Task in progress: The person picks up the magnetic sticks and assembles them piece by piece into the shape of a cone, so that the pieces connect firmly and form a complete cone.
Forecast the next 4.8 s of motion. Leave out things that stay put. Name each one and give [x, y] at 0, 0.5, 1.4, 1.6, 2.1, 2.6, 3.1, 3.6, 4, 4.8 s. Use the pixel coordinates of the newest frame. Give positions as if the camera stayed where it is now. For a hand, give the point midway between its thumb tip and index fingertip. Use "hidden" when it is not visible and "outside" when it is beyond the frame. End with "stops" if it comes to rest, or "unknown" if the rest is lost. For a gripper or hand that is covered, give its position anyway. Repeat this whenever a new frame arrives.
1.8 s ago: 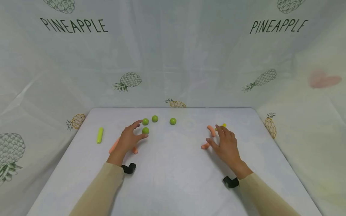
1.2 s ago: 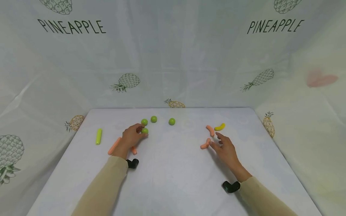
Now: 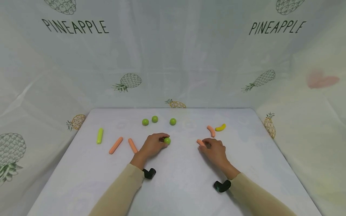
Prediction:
green magnetic ball: [167, 141] [173, 144] [175, 144] [176, 144] [178, 144] [178, 145] [178, 146] stops
pink curved magnetic stick: [201, 143] [193, 143] [183, 145] [182, 146] [174, 155] [176, 153] [171, 153] stops
pink curved magnetic stick: [212, 130] [212, 130] [212, 130] [212, 130] [212, 130] [212, 130] [212, 130] [209, 130] [205, 129] [202, 129]
left hand: [168, 142] [175, 145] [177, 146] [178, 145] [177, 146] [177, 156] [173, 156] stops
right hand: [203, 146] [194, 145] [185, 148] [184, 150] [180, 156] [185, 152] [207, 137] [211, 133] [206, 129] [202, 129]

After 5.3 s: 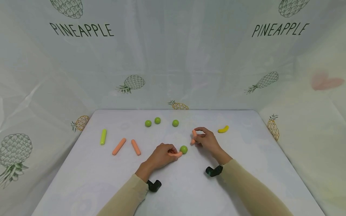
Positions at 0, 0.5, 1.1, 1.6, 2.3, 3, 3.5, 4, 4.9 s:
green magnetic ball: [184, 149] [184, 150] [186, 151] [192, 150] [194, 147] stops
pink curved magnetic stick: [176, 155] [177, 155] [178, 156] [186, 156] [191, 155] [191, 158] stops
pink curved magnetic stick: [194, 137] [187, 139] [187, 140] [191, 139] stops
left hand: [178, 158] [179, 159] [180, 159] [189, 160] [194, 159] [157, 131] [148, 122] [149, 123] [149, 125]
right hand: [195, 135] [188, 138] [188, 139] [193, 140] [196, 145] [197, 148] stops

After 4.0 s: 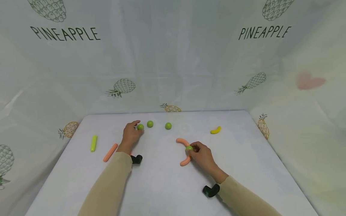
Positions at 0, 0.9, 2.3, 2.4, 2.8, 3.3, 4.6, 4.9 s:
green magnetic ball: [189, 149] [189, 149] [188, 149] [189, 149] [189, 149] [188, 150] [186, 153] [183, 156]
pink curved magnetic stick: [186, 161] [186, 162] [186, 161] [186, 161] [185, 162] [185, 163] [181, 165] [175, 166]
green magnetic ball: [141, 127] [141, 128] [172, 140] stops
left hand: [140, 126] [141, 129] [173, 142] stops

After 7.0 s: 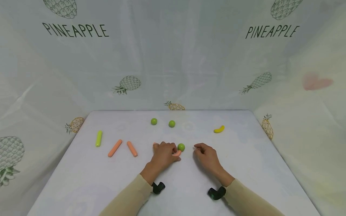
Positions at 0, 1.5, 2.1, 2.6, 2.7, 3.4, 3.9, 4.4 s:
pink curved magnetic stick: [156, 146] [159, 138] [160, 139] [161, 140] [162, 140] stops
green magnetic ball: [181, 147] [178, 153] [178, 155] [180, 156] [180, 156] [181, 154] [183, 156] [185, 156]
yellow curved magnetic stick: [220, 130] [220, 130] [220, 128] [219, 127] [218, 127] [196, 139] [186, 145] [185, 145]
right hand: [197, 151] [225, 132] [222, 129] [219, 128] [218, 128] [198, 137] [187, 144] [188, 145]

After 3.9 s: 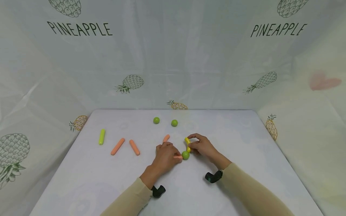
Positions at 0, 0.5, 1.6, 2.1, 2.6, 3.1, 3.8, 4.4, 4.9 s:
pink curved magnetic stick: [165, 140] [165, 142] [164, 144] [165, 145] [168, 147] stops
left hand: [182, 160] [185, 162] [186, 162] [186, 163] [184, 157] [174, 143] [160, 121] [157, 118] [159, 122]
right hand: [189, 143] [190, 145] [192, 145] [191, 155] stops

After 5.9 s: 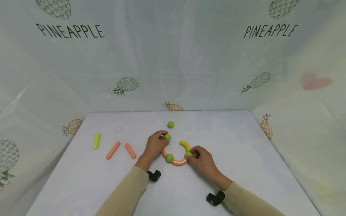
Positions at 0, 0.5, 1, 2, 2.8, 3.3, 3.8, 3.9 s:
green magnetic ball: [169, 158] [169, 161] [169, 161] [170, 163] [176, 162] [178, 160] [180, 157] [181, 157]
pink curved magnetic stick: [164, 152] [165, 155] [166, 156] [168, 157] [171, 157] [171, 156] [171, 152] [172, 152]
pink curved magnetic stick: [180, 163] [180, 164] [180, 164] [181, 165] [186, 161] [187, 158] [188, 155] [189, 155]
green magnetic ball: [188, 155] [188, 155] [188, 155] [189, 157] [190, 150] [190, 147] [190, 143] [191, 143]
yellow curved magnetic stick: [185, 145] [185, 146] [183, 146] [184, 145] [183, 142] [182, 141] stops
green magnetic ball: [168, 137] [169, 142] [172, 143] [175, 144] [173, 143] stops
left hand: [169, 138] [171, 144] [173, 145] [176, 145] [175, 145] [173, 143] [160, 143] [156, 143]
right hand: [189, 157] [189, 157] [189, 156] [187, 150] [191, 147] [191, 148] [192, 144] [192, 143]

